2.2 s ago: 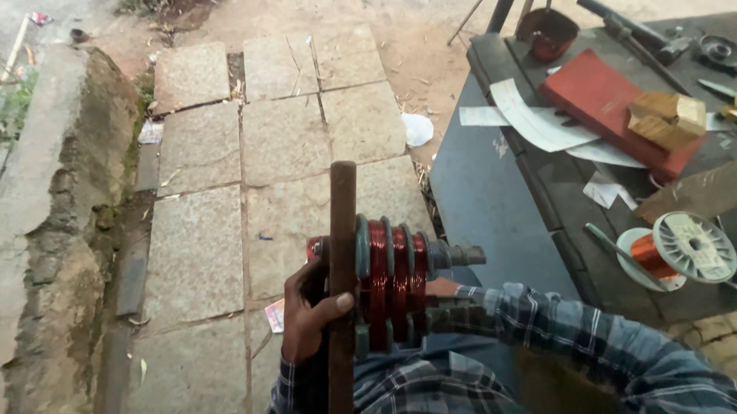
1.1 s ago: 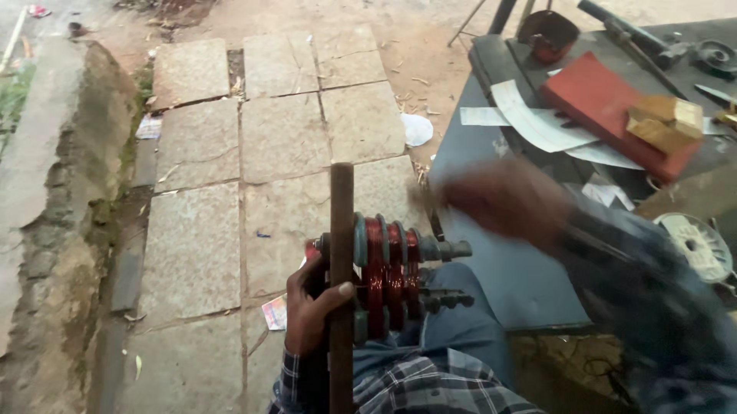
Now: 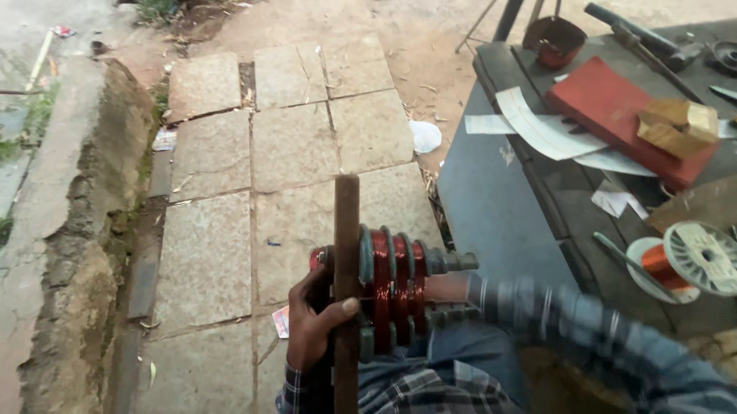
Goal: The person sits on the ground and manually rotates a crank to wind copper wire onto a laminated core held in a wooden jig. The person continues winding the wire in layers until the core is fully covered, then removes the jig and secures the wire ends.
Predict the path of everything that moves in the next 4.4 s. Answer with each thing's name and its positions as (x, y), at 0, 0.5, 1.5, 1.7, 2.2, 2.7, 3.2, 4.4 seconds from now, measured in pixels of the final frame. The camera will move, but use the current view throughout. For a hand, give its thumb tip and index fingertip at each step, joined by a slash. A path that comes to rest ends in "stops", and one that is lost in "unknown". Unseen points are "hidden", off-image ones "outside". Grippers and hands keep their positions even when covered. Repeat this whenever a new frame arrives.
small wire guide tool: hidden hidden (413, 206) (442, 384) (437, 247) (427, 213) (402, 342) (458, 225)
right hand: (412, 300)/(408, 300) (415, 301)/(409, 301) (420, 251)/(409, 244) (452, 356)/(448, 354) (431, 236)/(421, 227) (435, 236)/(424, 231) (391, 312)/(374, 303) (468, 243)/(451, 232)

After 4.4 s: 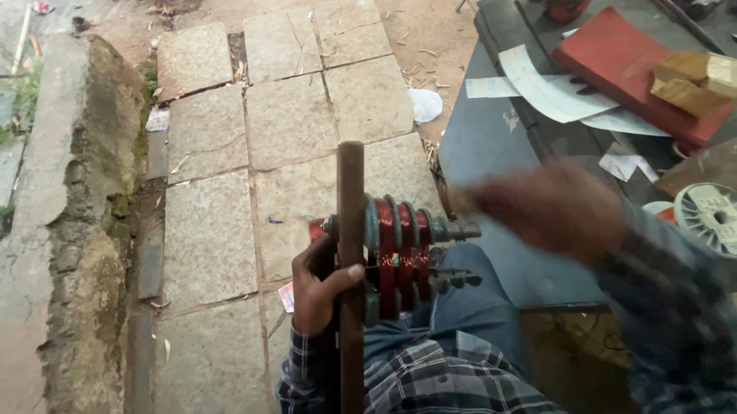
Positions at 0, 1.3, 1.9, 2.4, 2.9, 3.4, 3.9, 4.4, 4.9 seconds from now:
small wire guide tool: (463, 200) hidden hidden (441, 369) (452, 334) (434, 214) (421, 158) hidden hidden
right hand: (473, 219)/(456, 208) (410, 273)/(401, 276) (460, 364)/(457, 364) (449, 350)/(450, 353) (458, 292)/(448, 293) (447, 215)/(451, 218) (428, 213)/(424, 210) (424, 259)/(426, 260) (425, 301)/(428, 302)

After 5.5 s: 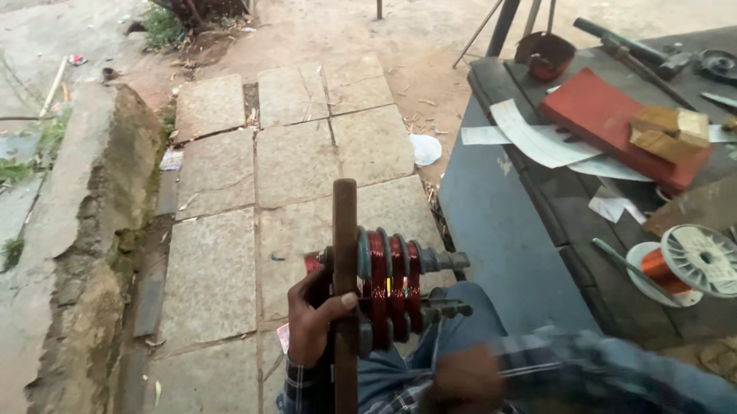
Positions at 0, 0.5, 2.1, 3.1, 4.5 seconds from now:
small wire guide tool: hidden (448, 397) hidden (441, 397) (418, 197)
right hand: (466, 386)/(467, 392) (467, 413)/(458, 401) (406, 316)/(397, 302) (461, 389)/(449, 390) (424, 213)/(416, 206)

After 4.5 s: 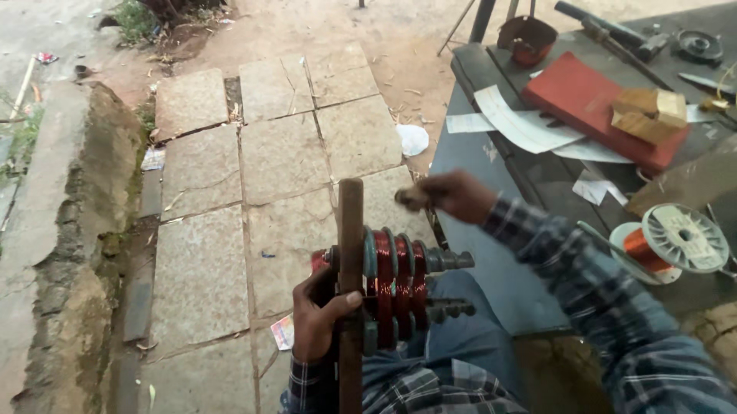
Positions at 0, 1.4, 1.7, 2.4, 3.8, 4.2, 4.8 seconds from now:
wooden winding jig with copper coils: (378, 290) (370, 300) (376, 303) (297, 304) (367, 313) (389, 291) (405, 283)
small wire guide tool: (412, 198) hidden hidden hidden hidden (430, 342) (443, 334)
left hand: (353, 297)/(349, 267) (344, 314)/(343, 273) (349, 317)/(354, 276) (274, 312)/(273, 276) (341, 318)/(340, 280) (364, 291)/(368, 275) (385, 276)/(387, 263)
right hand: (418, 213)/(410, 206) (419, 265)/(415, 268) unknown

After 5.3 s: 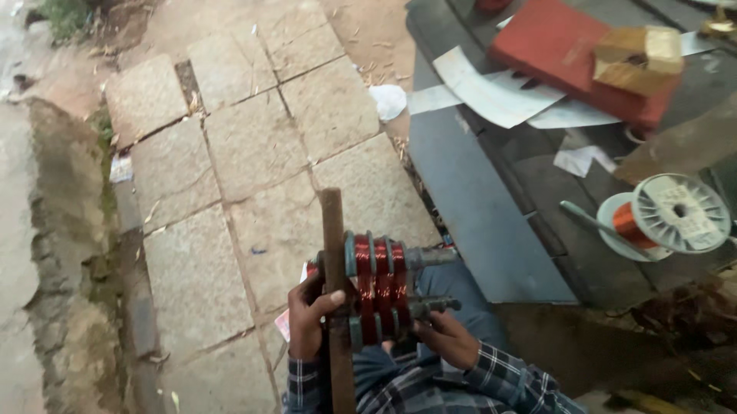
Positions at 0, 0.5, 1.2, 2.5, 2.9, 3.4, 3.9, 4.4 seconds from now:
wooden winding jig with copper coils: (362, 292) (345, 298) (344, 307) (334, 316) (337, 325) (329, 326) (338, 330) (338, 333)
small wire guide tool: (412, 331) (417, 335) (408, 358) outside (381, 199) (420, 277) (434, 251) (412, 214)
left hand: (337, 296)/(341, 274) (321, 305)/(324, 277) (316, 314)/(321, 290) (308, 324)/(311, 300) (313, 340)/(307, 304) (303, 342)/(303, 303) (311, 345)/(311, 305) (309, 350)/(309, 305)
right hand: (415, 324)/(406, 327) (425, 335)/(414, 322) (418, 359)/(409, 358) outside (395, 227)/(384, 218) (430, 287)/(421, 284) (441, 270)/(433, 268) (420, 262)/(409, 259)

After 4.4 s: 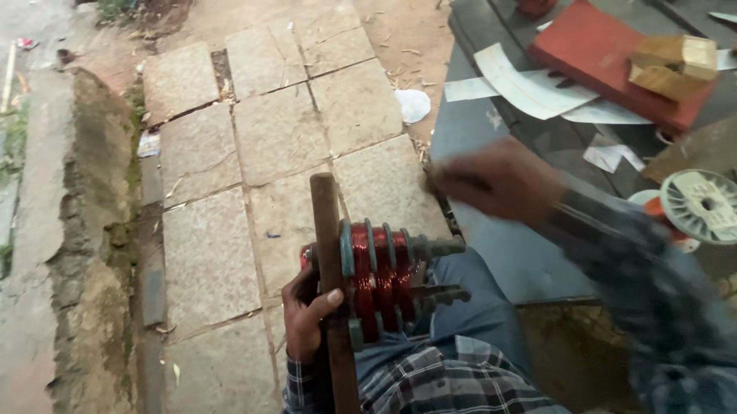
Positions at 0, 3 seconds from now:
right hand: (444, 226)/(433, 224) (441, 241)/(432, 240)

